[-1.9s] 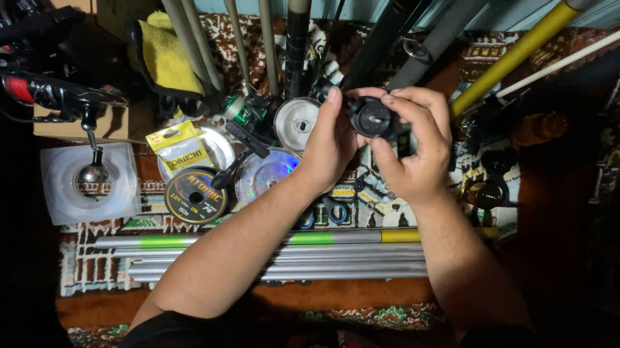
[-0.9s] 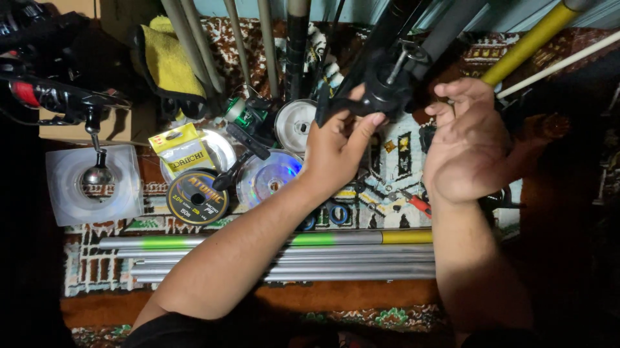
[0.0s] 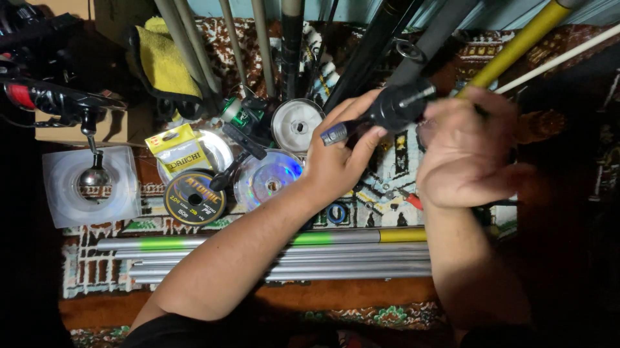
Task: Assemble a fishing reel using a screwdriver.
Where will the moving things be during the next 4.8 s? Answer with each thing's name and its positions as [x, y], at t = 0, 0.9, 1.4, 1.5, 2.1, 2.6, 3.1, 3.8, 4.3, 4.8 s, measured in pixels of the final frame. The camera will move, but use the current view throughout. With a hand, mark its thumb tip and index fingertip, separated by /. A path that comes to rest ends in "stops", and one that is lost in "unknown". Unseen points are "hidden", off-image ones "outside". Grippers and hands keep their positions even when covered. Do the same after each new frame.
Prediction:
black fishing reel body: [395, 108] [400, 111] [386, 108] [392, 100] [375, 89] [398, 107] [367, 91] [366, 90] [364, 83] [359, 88]
black reel crank handle: hidden hidden [433, 144] [433, 144] [433, 144] [433, 144] [433, 144] [430, 141] [454, 156] [455, 153]
left hand: [380, 131]/[378, 94] [385, 133]/[385, 95] [375, 127]/[373, 89] [375, 126]/[369, 91] [365, 118]/[351, 83] [388, 134]/[377, 111] [374, 117]/[353, 95] [368, 117]/[350, 97] stops
right hand: [530, 183]/[464, 111] [559, 192]/[485, 120] [591, 200]/[520, 113] [588, 208]/[528, 119] [390, 219]/[390, 210] [388, 256]/[400, 234] [385, 251]/[398, 230] [425, 149]/[433, 143] [469, 160]/[462, 149] [473, 156]/[457, 147]

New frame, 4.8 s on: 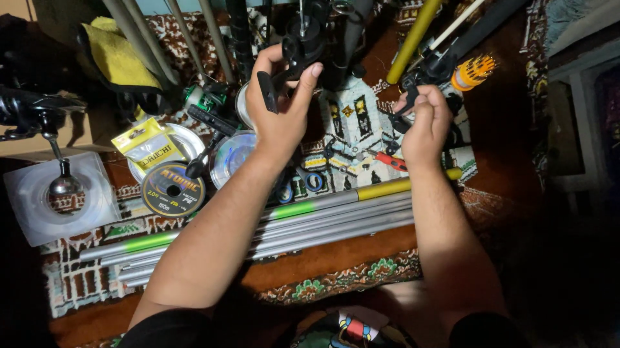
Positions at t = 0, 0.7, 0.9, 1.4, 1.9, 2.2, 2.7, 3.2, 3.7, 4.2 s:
black fishing reel body: [302, 46] [321, 55] [312, 56] [298, 61] [293, 60] stops
black reel crank handle: [406, 104] [380, 112] [373, 105] [337, 92] [339, 99] [343, 89] [346, 78] [350, 73] [341, 83] [339, 82]
left hand: [316, 69]/[296, 53] [330, 80]/[310, 65] [325, 77]/[304, 56] [311, 65]/[277, 64] [312, 70]/[289, 57] [305, 71]/[286, 64] [310, 71]/[290, 66] [305, 71]/[278, 69] [291, 73]/[288, 38] [292, 66]/[289, 40]
right hand: [421, 103]/[406, 99] [397, 104]/[377, 108] [393, 96]/[369, 102] [357, 99]/[342, 96] [341, 96]/[334, 104] [349, 85]/[338, 95] [355, 72]/[345, 67] [364, 75]/[357, 66] [345, 87]/[342, 78] [343, 87]/[340, 78]

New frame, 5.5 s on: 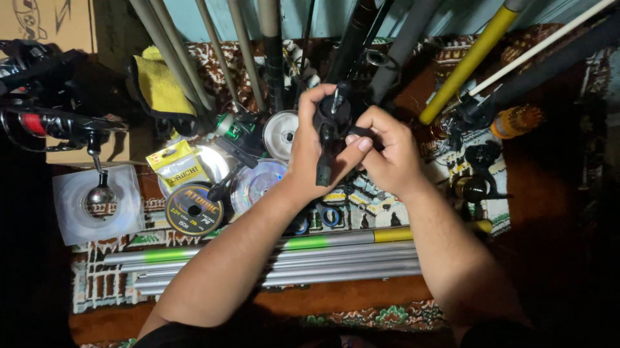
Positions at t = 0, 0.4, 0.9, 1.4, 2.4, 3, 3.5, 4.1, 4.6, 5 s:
black fishing reel body: [334, 115] [346, 109] [377, 82] [363, 94] [337, 87] [351, 91] [350, 89] [361, 95] [367, 98] [373, 97]
black reel crank handle: [367, 135] [383, 125] [403, 103] [398, 113] [385, 130] [386, 131] [388, 127] [413, 97] [413, 99] [422, 100]
left hand: [366, 137]/[334, 85] [373, 142]/[340, 78] [333, 125]/[342, 100] [352, 159]/[363, 165] [327, 138]/[326, 172] [329, 137]/[333, 174] [330, 129]/[333, 168] [340, 136]/[339, 175] [355, 145]/[345, 177] [338, 133]/[338, 115]
right hand: [351, 135]/[354, 143] [371, 127]/[374, 131] [400, 106]/[397, 110] [385, 112]/[382, 117] [388, 136]/[386, 128] [388, 115]/[392, 100] [369, 114]/[376, 102] [391, 103]/[381, 128] [378, 111]/[372, 116] [385, 108]/[377, 106]

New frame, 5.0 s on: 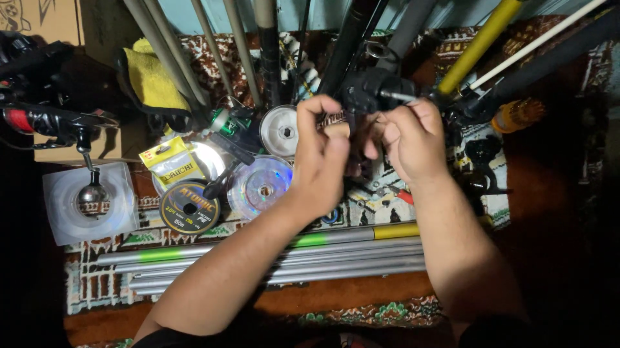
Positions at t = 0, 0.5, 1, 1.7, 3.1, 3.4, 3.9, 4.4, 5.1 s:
black fishing reel body: [373, 95] [376, 105] [370, 101] [379, 108] [377, 116] [376, 116] [379, 116] [373, 117] [377, 113]
small red-handled screwdriver: [404, 196] [404, 196] [404, 196] [404, 196] [404, 196] [404, 196] [404, 196] [404, 196] [413, 218]
left hand: [337, 132]/[337, 113] [340, 109]/[356, 100] [333, 105]/[347, 93] [349, 109]/[354, 89] [355, 116]/[363, 100] [355, 115]/[364, 101] [361, 118]/[363, 95] [348, 111]/[352, 97] [353, 122]/[351, 106]
right hand: [385, 105]/[377, 103] [394, 102]/[392, 95] [395, 104]/[397, 90] [364, 144]/[374, 147] [370, 122]/[369, 92] [363, 119]/[361, 91] [366, 122]/[382, 88] [455, 127]/[453, 84] [405, 213]/[406, 203]

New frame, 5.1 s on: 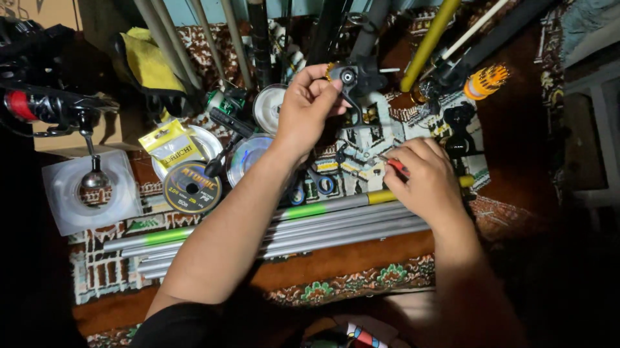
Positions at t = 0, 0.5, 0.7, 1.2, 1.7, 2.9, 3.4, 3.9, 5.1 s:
black fishing reel body: [356, 76] [362, 80] [361, 80] [356, 83] [354, 83] [354, 75] [354, 77] [364, 81] [373, 91]
small red-handled screwdriver: [395, 165] [394, 149] [385, 151] [387, 153] [398, 150] [402, 162] [378, 170] [394, 165] [395, 134]
left hand: [336, 85]/[332, 72] [343, 93]/[346, 72] [343, 92]/[344, 71] [339, 95]/[340, 74] [338, 94]/[340, 76] [335, 89]/[334, 65] [336, 90]/[335, 69] [345, 94]/[346, 71] [358, 113]/[347, 98]
right hand: [389, 167]/[389, 158] [396, 154]/[393, 144] [377, 152]/[372, 142] [376, 152]/[373, 146] [388, 146]/[382, 136] [383, 152]/[378, 151] [362, 171]/[365, 173] [375, 160]/[375, 161] [375, 119]/[374, 113]

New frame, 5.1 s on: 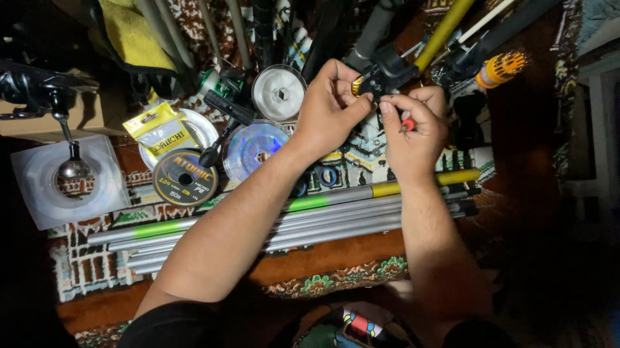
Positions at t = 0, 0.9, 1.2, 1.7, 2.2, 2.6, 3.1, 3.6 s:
black fishing reel body: [384, 75] [389, 76] [396, 80] [381, 67] [361, 52] [362, 53] [370, 57] [375, 60]
small red-handled screwdriver: [408, 125] hidden hidden [408, 125] [387, 143] [384, 150] stops
left hand: [366, 100]/[355, 83] [377, 100]/[371, 95] [383, 107]/[375, 102] [374, 92]/[377, 81] [360, 75]/[359, 70] [360, 76]/[362, 71] [362, 88]/[363, 69] [368, 92]/[365, 71]
right hand: [384, 107]/[385, 100] [405, 98]/[407, 99] [397, 100]/[395, 107] [385, 116]/[389, 114] [369, 145]/[372, 145] [368, 149]/[364, 141] [373, 142]/[369, 139] [373, 141]/[370, 135]

